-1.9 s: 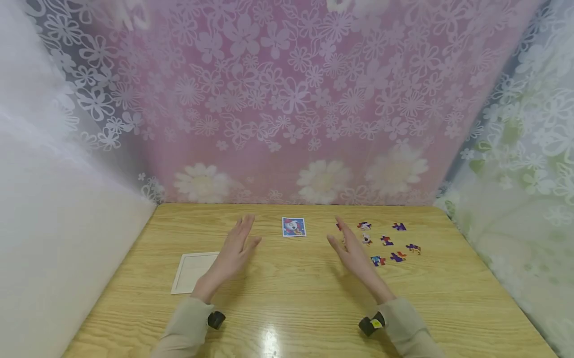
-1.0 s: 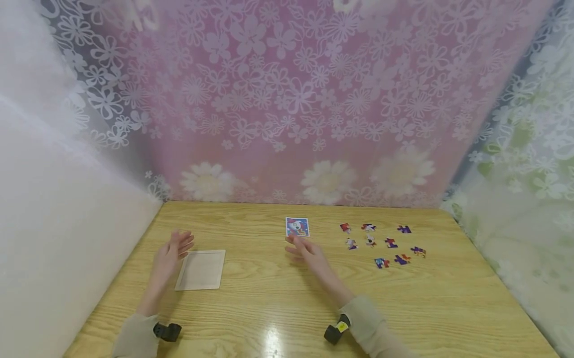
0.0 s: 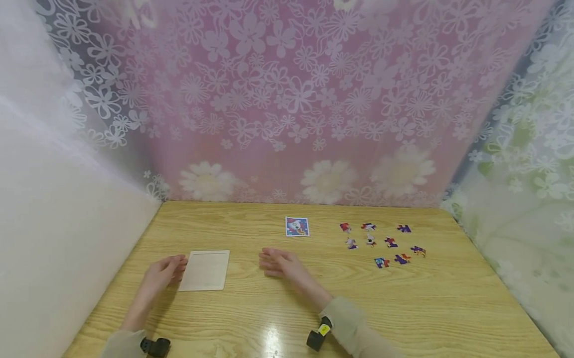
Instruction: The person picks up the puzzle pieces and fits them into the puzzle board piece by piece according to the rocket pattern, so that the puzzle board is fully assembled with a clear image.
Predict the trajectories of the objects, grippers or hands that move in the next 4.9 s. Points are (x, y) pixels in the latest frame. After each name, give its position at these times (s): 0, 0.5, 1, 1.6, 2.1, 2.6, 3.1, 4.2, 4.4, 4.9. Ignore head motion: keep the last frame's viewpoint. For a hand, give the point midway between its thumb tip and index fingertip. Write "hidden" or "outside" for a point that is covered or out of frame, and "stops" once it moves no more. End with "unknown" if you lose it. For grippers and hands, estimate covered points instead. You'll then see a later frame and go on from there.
square wooden puzzle board: (205, 271) (215, 270) (225, 269) (239, 269) (250, 266) (260, 265) (272, 264) (294, 263) (297, 263) (300, 264)
left hand: (189, 256) (200, 257) (210, 257) (222, 256) (233, 254) (243, 253) (255, 252) (278, 251) (281, 251) (285, 251)
right hand: (272, 250) (259, 256) (259, 256) (271, 255) (283, 253) (293, 252) (304, 251) (327, 252) (330, 252) (335, 253)

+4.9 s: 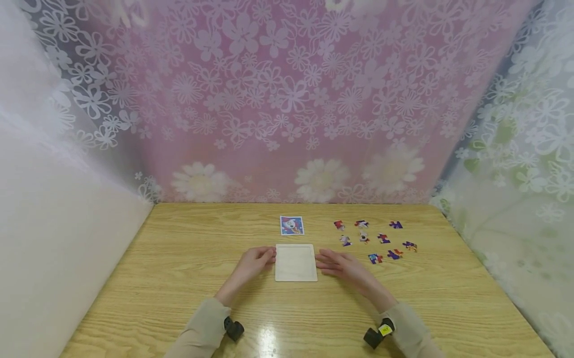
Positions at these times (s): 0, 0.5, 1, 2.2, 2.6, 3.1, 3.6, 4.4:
red corner puzzle piece: (339, 226) (339, 226) (339, 226) (339, 223) (339, 222) (334, 223) (321, 226) (297, 243)
left hand: (280, 250) (281, 250) (284, 261) (284, 269) unknown
right hand: (330, 250) (342, 225) (345, 213) (343, 223) (343, 220) (339, 219) (327, 224) (302, 239)

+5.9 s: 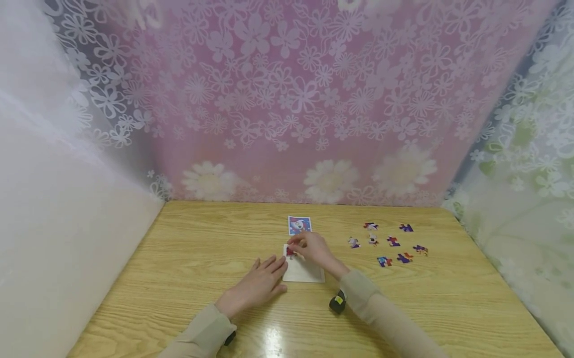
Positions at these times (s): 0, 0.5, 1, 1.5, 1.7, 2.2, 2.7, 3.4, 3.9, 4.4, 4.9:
red, white and purple puzzle piece: (371, 226) (371, 226) (371, 226) (371, 226) (371, 226) (371, 226) (370, 225) (371, 222) (361, 217) (346, 217) (325, 225)
right hand: (294, 245) (305, 237) (321, 232) (354, 213) (364, 209) (372, 215) (372, 224) (376, 220) (367, 214) (352, 214) (331, 221)

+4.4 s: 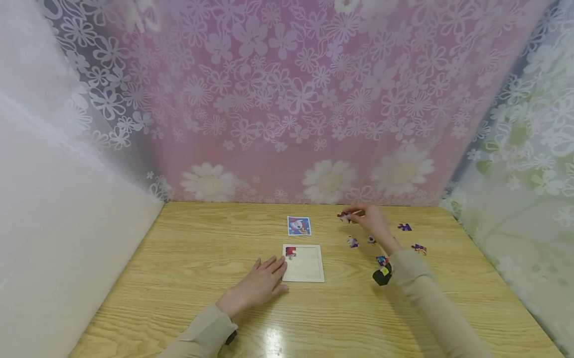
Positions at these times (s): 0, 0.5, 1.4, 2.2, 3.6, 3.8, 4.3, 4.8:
red, white and purple puzzle piece: (344, 217) (324, 225) (302, 249) stops
right hand: (351, 213) (330, 221) (307, 246) (304, 250) (318, 231) (330, 226) (367, 215) (397, 212)

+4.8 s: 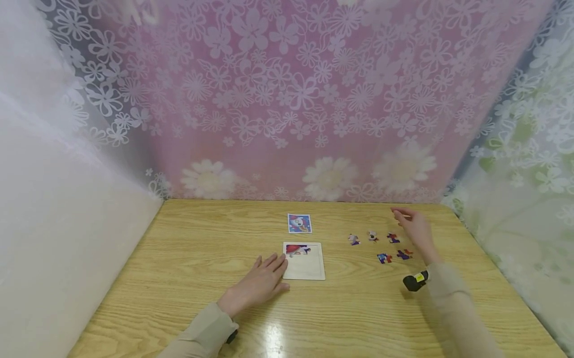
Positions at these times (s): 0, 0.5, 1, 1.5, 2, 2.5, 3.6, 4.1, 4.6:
dark purple corner puzzle piece: (406, 224) (406, 224) (406, 224) (404, 224) (401, 221) (393, 220) (364, 222) (352, 227) (341, 233)
right hand: (398, 209) (411, 210) (410, 222) (408, 224) (410, 218) (402, 214) (372, 217) (360, 220) (349, 226)

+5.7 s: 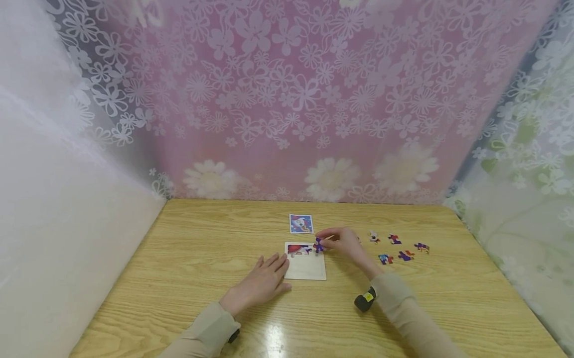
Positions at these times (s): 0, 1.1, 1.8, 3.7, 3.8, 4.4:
right hand: (324, 239) (319, 247) (317, 249) (356, 239) stops

